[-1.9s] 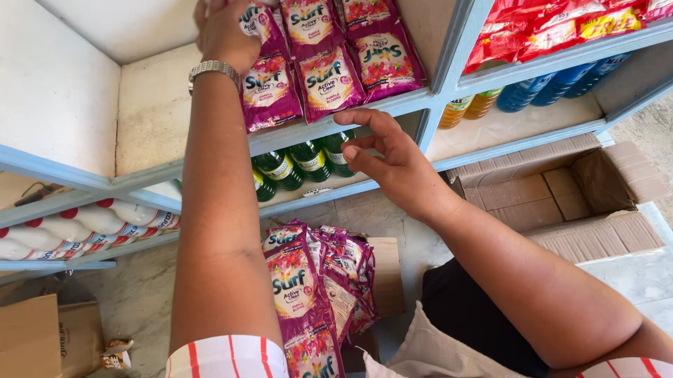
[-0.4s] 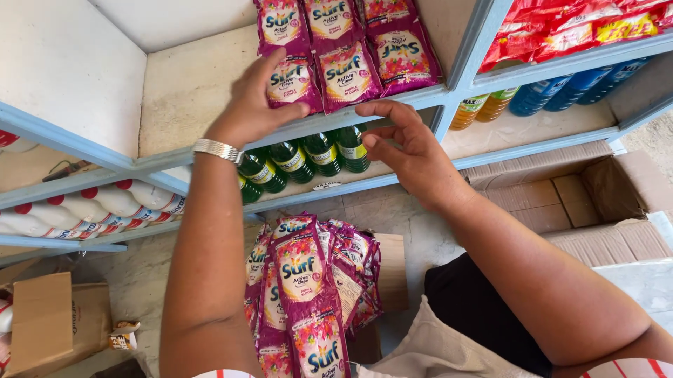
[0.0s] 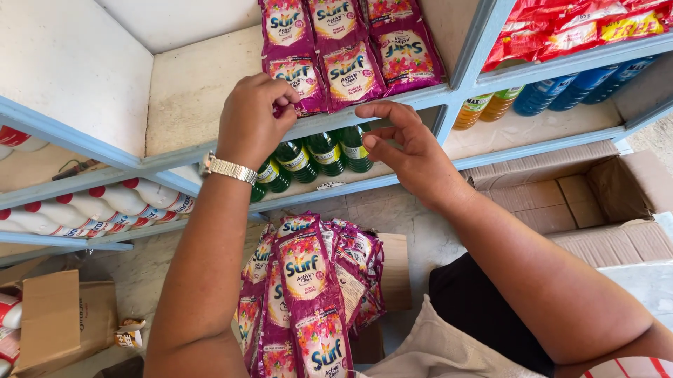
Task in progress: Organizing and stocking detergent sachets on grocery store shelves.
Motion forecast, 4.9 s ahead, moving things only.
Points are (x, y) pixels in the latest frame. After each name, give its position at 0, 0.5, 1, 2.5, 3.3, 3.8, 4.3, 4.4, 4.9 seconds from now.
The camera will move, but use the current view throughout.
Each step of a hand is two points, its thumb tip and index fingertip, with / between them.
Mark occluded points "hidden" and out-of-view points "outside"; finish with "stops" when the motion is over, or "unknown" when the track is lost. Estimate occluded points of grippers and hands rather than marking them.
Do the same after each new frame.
purple Surf sachet strip: (290, 57) (293, 56) (289, 100) stops
purple Surf sachet strip: (312, 299) (312, 299) (312, 299) (318, 282) (309, 281) (301, 278) (361, 190) (374, 183) (376, 217)
left hand: (294, 113)/(291, 104) (294, 83)/(274, 72) (314, 96)/(285, 58) (317, 241)/(297, 216) (311, 219)/(293, 196) (304, 214)/(288, 179) (308, 214)/(314, 197) (310, 215)/(315, 197) (378, 207)/(368, 185)
right hand: (366, 143)/(361, 113) (368, 142)/(362, 112) (364, 142)/(359, 114) (347, 228)/(338, 209) (329, 246)/(329, 223) (325, 213)/(315, 205) (399, 135)/(388, 126) (406, 128)/(397, 119) (395, 157)/(390, 150)

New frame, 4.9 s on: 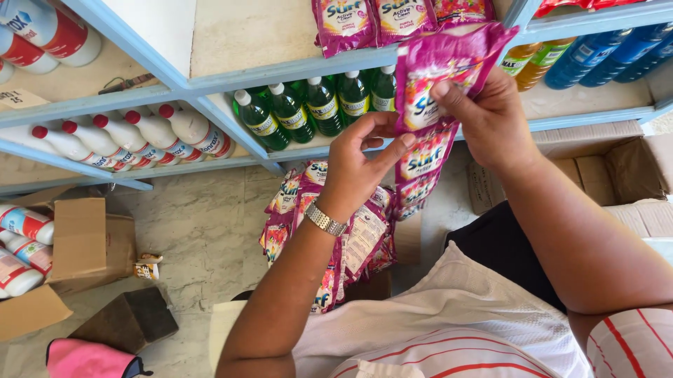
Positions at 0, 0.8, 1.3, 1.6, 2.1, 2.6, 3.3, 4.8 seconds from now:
purple Surf sachet strip: (433, 116) (377, 110) (386, 122) (400, 130) (404, 141) (398, 160) (387, 142) (403, 148)
left hand: (412, 143)/(402, 123) (342, 111)/(341, 81) (354, 126)/(355, 95) (376, 137)/(375, 107) (393, 128)/(378, 102) (366, 118)/(366, 106) (368, 121)/(364, 98) (390, 126)/(387, 116)
right hand: (439, 88)/(433, 82) (418, 101)/(409, 94) (410, 106)/(403, 86) (415, 100)/(407, 90) (419, 116)/(408, 109) (412, 120)/(427, 111) (419, 106)/(410, 73) (411, 175)/(393, 150)

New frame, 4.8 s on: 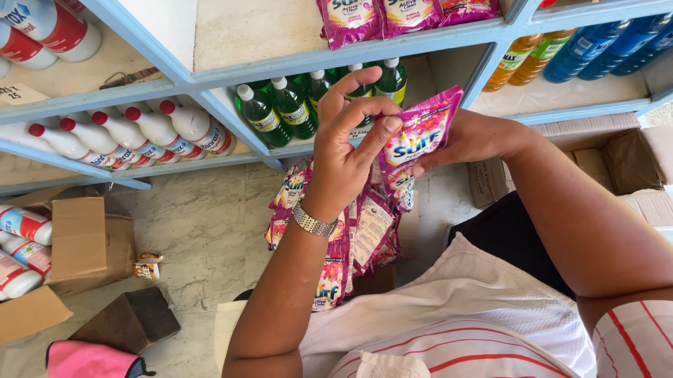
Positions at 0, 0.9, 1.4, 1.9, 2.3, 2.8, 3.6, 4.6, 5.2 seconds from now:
purple Surf sachet strip: (414, 145) (457, 105) (506, 114) (504, 126) (446, 128) (400, 163) (403, 153) (372, 107) (375, 68)
left hand: (398, 123)/(395, 114) (438, 176)/(440, 142) (462, 202)/(470, 194) (455, 161)/(502, 175) (380, 125)/(447, 134) (360, 115)/(420, 131) (382, 119)/(406, 116) (354, 105)/(387, 93) (330, 120)/(401, 108)

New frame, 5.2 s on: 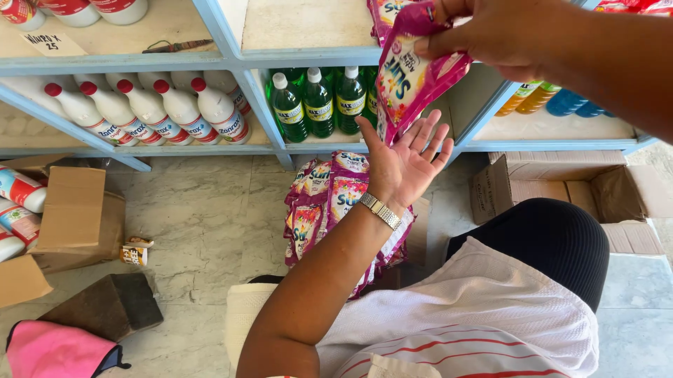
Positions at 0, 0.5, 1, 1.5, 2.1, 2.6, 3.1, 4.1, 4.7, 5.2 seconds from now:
purple Surf sachet strip: (410, 71) (391, 108) (396, 115) (409, 120) (424, 116) (449, 112) (433, 130) (438, 127) (408, 108) (370, 129)
left hand: (356, 117)/(421, 114) (317, 73)/(342, 62) (417, 111)/(398, 79) (432, 130)/(407, 77) (450, 131)/(423, 78) (412, 109)/(407, 97) (388, 108)/(397, 115) (449, 145)/(422, 86) (419, 114)/(408, 99) (346, 96)/(359, 100)
right hand: (421, 52)/(422, 44) (482, 125)/(474, 99) (437, 142)/(443, 114) (436, 109)/(433, 94) (441, 105)/(432, 89) (475, 84)/(458, 71) (449, 109)/(438, 105) (461, 97)/(449, 87) (445, 119)/(432, 93) (402, 171)/(382, 140)

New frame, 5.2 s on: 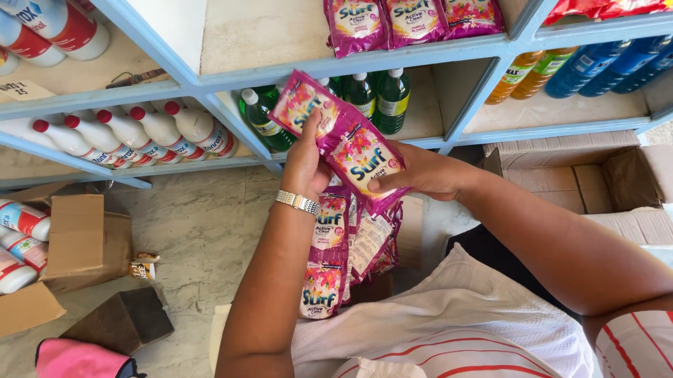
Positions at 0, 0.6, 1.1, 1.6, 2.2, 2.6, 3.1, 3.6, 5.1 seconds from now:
purple Surf sachet strip: (342, 142) (351, 141) (333, 125) (297, 11) (300, 9) (296, 7) (293, 9) (299, 6) outside
left hand: (316, 110)/(332, 110) (321, 111)/(333, 105) (314, 101)/(311, 94) outside outside (286, 13)/(281, 33) outside/(268, 17) (282, 2)/(277, 26) (302, 58)/(290, 48)
right hand: (371, 187)/(355, 153) (364, 188)/(367, 141) (356, 194)/(362, 145) (398, 148)/(400, 89) (412, 130)/(419, 74) (408, 129)/(412, 75) (411, 129)/(411, 78) (415, 128)/(414, 79) (413, 130)/(409, 85)

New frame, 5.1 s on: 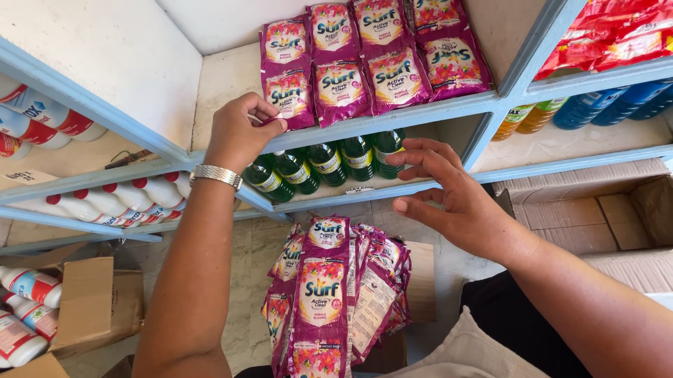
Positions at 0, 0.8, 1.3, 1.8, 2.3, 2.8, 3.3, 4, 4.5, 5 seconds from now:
purple Surf sachet strip: (322, 294) (322, 294) (322, 294) (322, 294) (322, 294) (322, 294) (334, 294) (316, 275) (301, 201) (358, 199)
left hand: (284, 125)/(273, 116) (293, 99)/(266, 72) (303, 75)/(294, 45) (304, 66)/(290, 40) (287, 91)/(266, 64) (291, 156)/(271, 132) (319, 309)/(296, 310) (291, 250)/(302, 249) (263, 181)/(279, 184) (342, 218)/(347, 213)
right hand: (398, 209)/(389, 160) (400, 208)/(392, 162) (397, 209)/(387, 162) (395, 207)/(385, 161) (393, 205)/(386, 162) (379, 204)/(376, 170) (384, 214)/(377, 184) (357, 223)/(348, 197) (355, 199)/(344, 202) (382, 171)/(360, 175)

